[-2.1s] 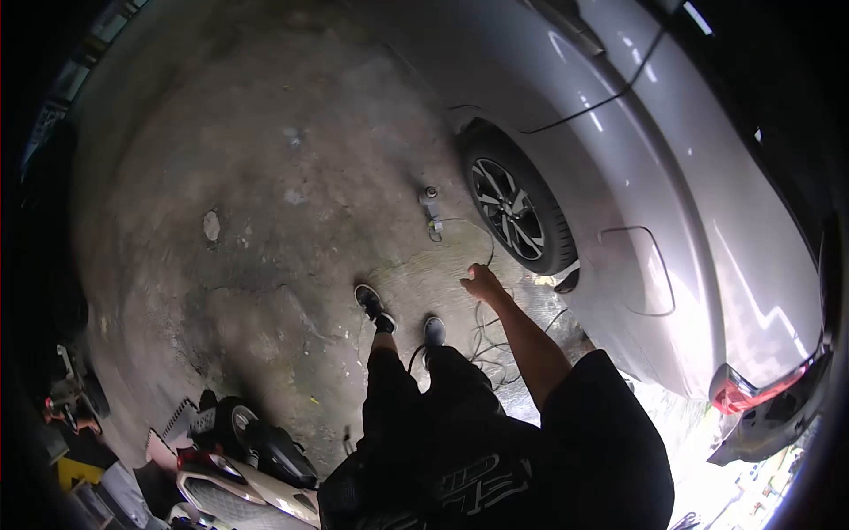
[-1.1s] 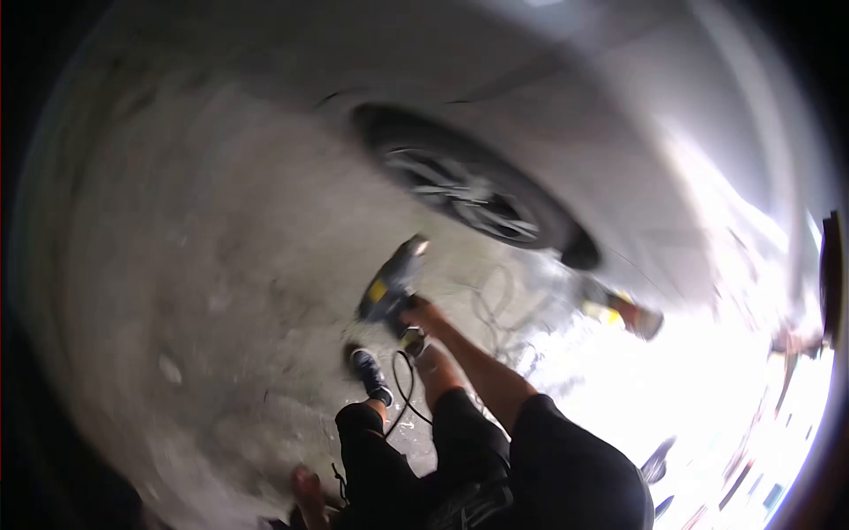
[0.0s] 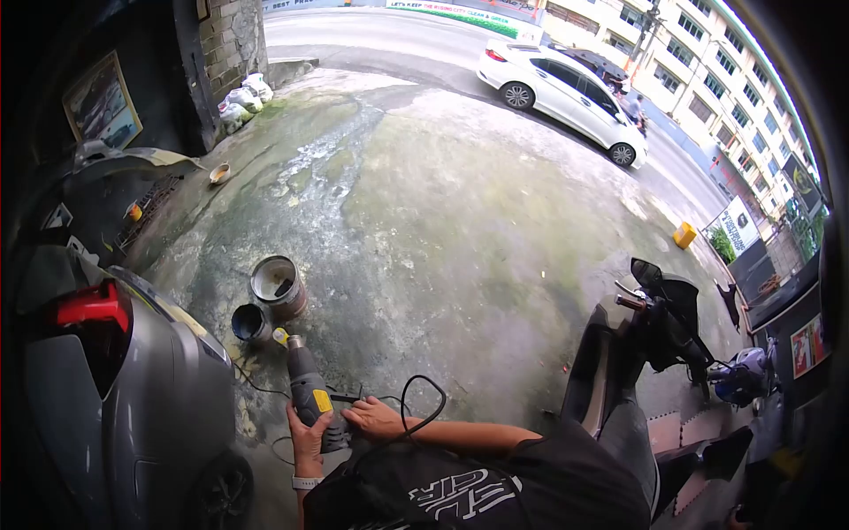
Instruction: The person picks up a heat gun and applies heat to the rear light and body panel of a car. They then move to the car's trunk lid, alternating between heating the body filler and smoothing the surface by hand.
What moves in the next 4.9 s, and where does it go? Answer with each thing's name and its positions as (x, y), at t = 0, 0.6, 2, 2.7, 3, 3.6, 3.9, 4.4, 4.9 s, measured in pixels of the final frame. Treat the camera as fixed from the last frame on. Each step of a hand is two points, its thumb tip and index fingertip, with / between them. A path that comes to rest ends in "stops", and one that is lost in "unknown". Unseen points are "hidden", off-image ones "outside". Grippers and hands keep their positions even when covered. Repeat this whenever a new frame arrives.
dark gray corded heat gun: (314, 399) (276, 306) (343, 221) (259, 286) (245, 278) (235, 262) (215, 267) (193, 276) (184, 271)
left hand: (328, 411)/(303, 392) (277, 299)/(277, 299) (336, 207)/(343, 211) (196, 352)/(205, 341) (201, 359)/(199, 358) (58, 275)/(53, 285) (71, 270)/(67, 280) (68, 280)/(66, 285) (69, 282)/(65, 290)
right hand: (358, 427)/(343, 410) (310, 329)/(309, 312) (369, 222)/(371, 219) (270, 274)/(272, 274) (262, 269)/(263, 260) (241, 257)/(243, 253) (218, 263)/(219, 261) (194, 272)/(196, 274) (185, 263)/(185, 264)

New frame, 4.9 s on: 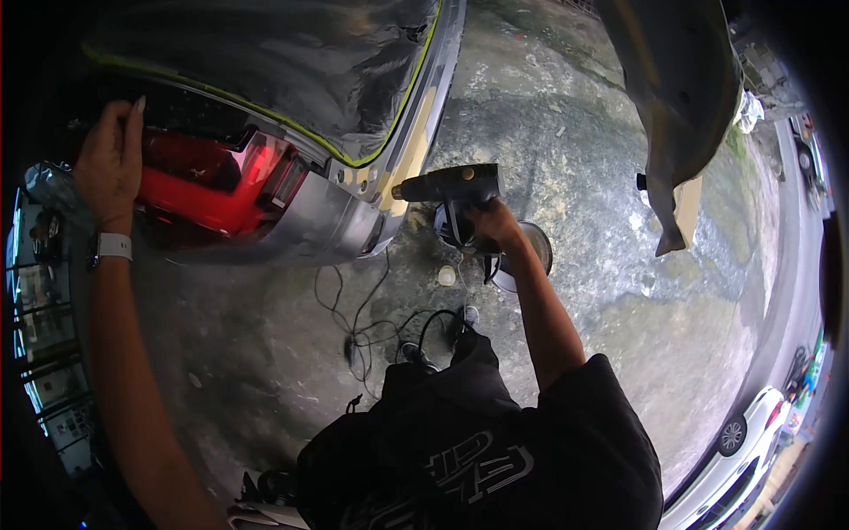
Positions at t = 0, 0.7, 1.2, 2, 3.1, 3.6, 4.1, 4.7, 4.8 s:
dark gray corded heat gun: (460, 188) (454, 167) (456, 171) (435, 194) (441, 208) (453, 205) (461, 206) stops
right hand: (466, 208)/(469, 197) (452, 190)/(477, 175) (455, 196)/(478, 186) (444, 216)/(465, 203) (445, 229)/(469, 217) (457, 225)/(480, 217) (464, 231)/(482, 225) stops

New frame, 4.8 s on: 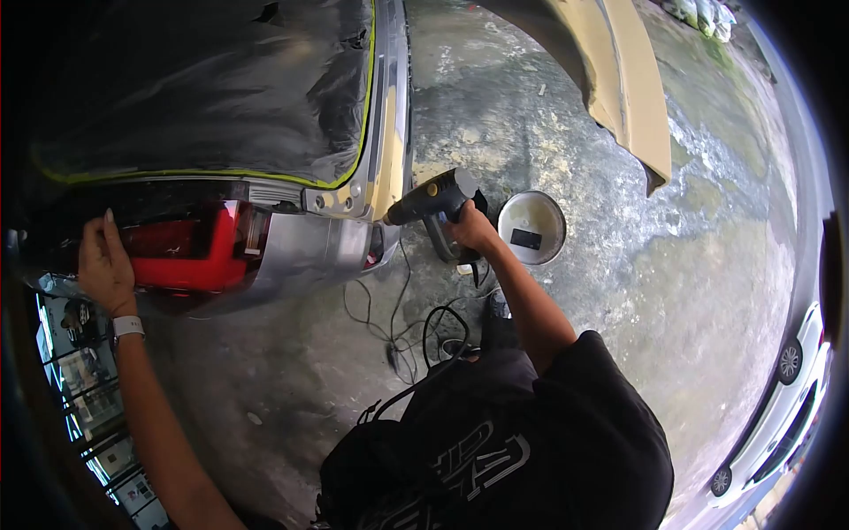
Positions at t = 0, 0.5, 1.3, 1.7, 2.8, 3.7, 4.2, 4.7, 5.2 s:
dark gray corded heat gun: (436, 201) (441, 151) (424, 189) (431, 187) (422, 190) (416, 183) (407, 170) (405, 165) (401, 182)
left hand: (108, 210)/(106, 217) (107, 211)/(105, 217) (109, 209)/(106, 214) (109, 210)/(107, 216) (109, 210)/(105, 215) (107, 212)/(104, 215) (105, 215)/(103, 220) (105, 216)/(102, 222) (116, 226)/(108, 205)
right hand: (446, 220)/(465, 205) (438, 178)/(462, 169) (434, 214)/(444, 202) (437, 210)/(450, 198) (434, 213)/(451, 193) (428, 208)/(444, 187) (415, 197)/(431, 172) (412, 190)/(429, 169) (402, 204)/(428, 191)

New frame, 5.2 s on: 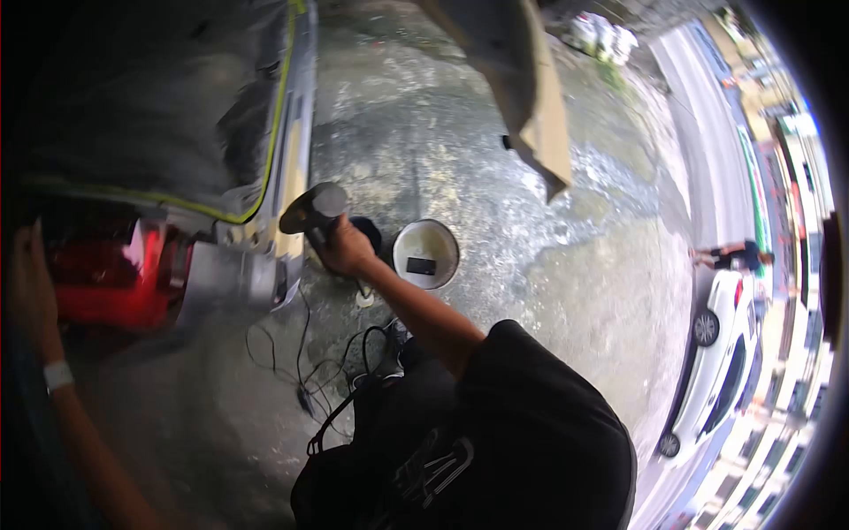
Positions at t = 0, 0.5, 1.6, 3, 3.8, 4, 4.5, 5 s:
dark gray corded heat gun: (314, 212) (327, 232) (318, 198) (425, 379) (490, 461) (502, 461) (540, 478) (541, 471)
left hand: (36, 250)/(31, 222) (40, 227)/(35, 226) (33, 226)/(30, 238) (38, 259)/(28, 238) (428, 478)/(452, 473) outside unknown
right hand: (316, 234)/(339, 220) (331, 256)/(353, 236) (321, 227)/(341, 209) (423, 416)/(448, 384) (475, 483)/(499, 467) (487, 476)/(515, 462) (525, 495)/(538, 488) (529, 488)/(545, 476)

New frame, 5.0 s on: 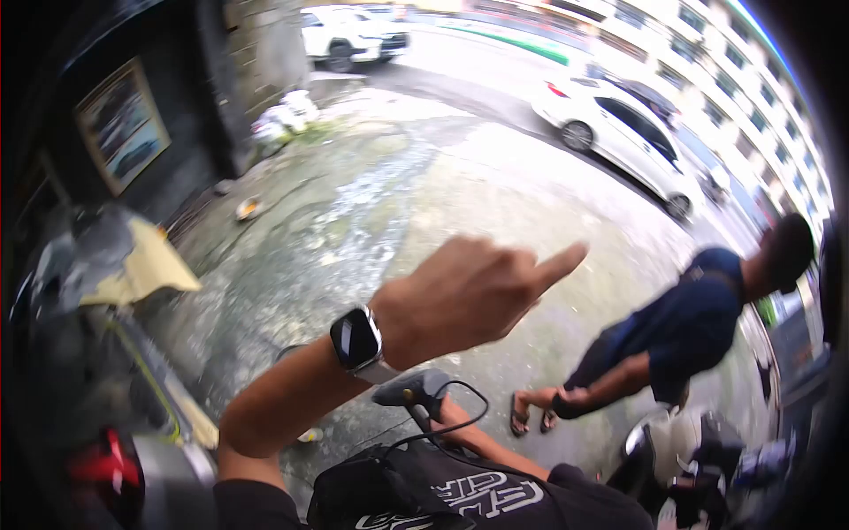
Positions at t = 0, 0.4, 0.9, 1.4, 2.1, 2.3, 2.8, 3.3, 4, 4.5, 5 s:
dark gray corded heat gun: (417, 394) (353, 398) (219, 412) (191, 399) (184, 396) (183, 393) (185, 403) (182, 411) (185, 412) (181, 407) (178, 400)
left hand: (520, 290)/(562, 241) (304, 501)/(294, 495) (94, 500)/(88, 495) (56, 439)/(62, 449) (57, 439)/(63, 453) unknown
right hand: (428, 416)/(437, 392) (372, 420)/(368, 397) (234, 429)/(236, 405) (200, 413)/(204, 394) (191, 404)/(192, 388) (195, 400)/(191, 387) (195, 408)/(191, 392) (190, 413)/(187, 397) (192, 414)/(192, 400) (188, 412)/(188, 395) (186, 408)/(186, 392)

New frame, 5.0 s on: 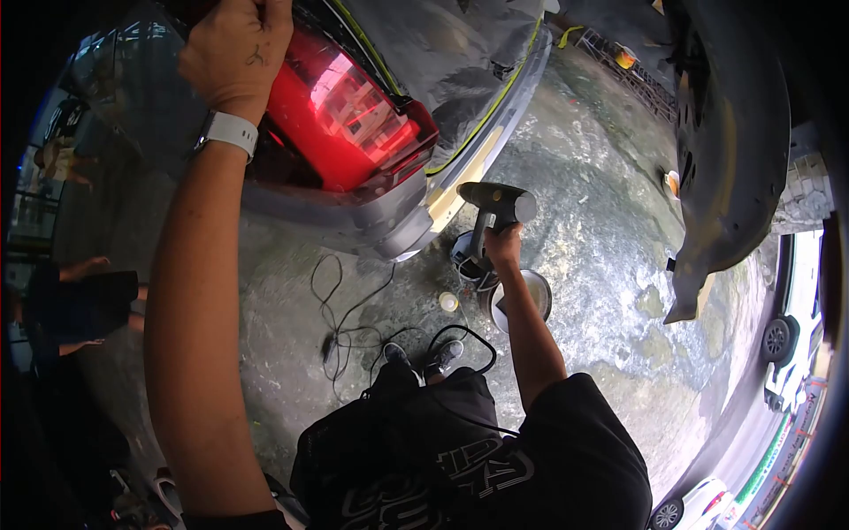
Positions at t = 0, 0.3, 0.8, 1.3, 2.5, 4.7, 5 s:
dark gray corded heat gun: (497, 207) (476, 223) (494, 206) (497, 203) (503, 203) (484, 215) (495, 206)
right hand: (488, 226)/(511, 223) (478, 243)/(500, 233) (488, 226)/(510, 219) (487, 225)/(509, 220) (492, 228)/(511, 219) (488, 242)/(510, 226) (492, 235)/(515, 221)

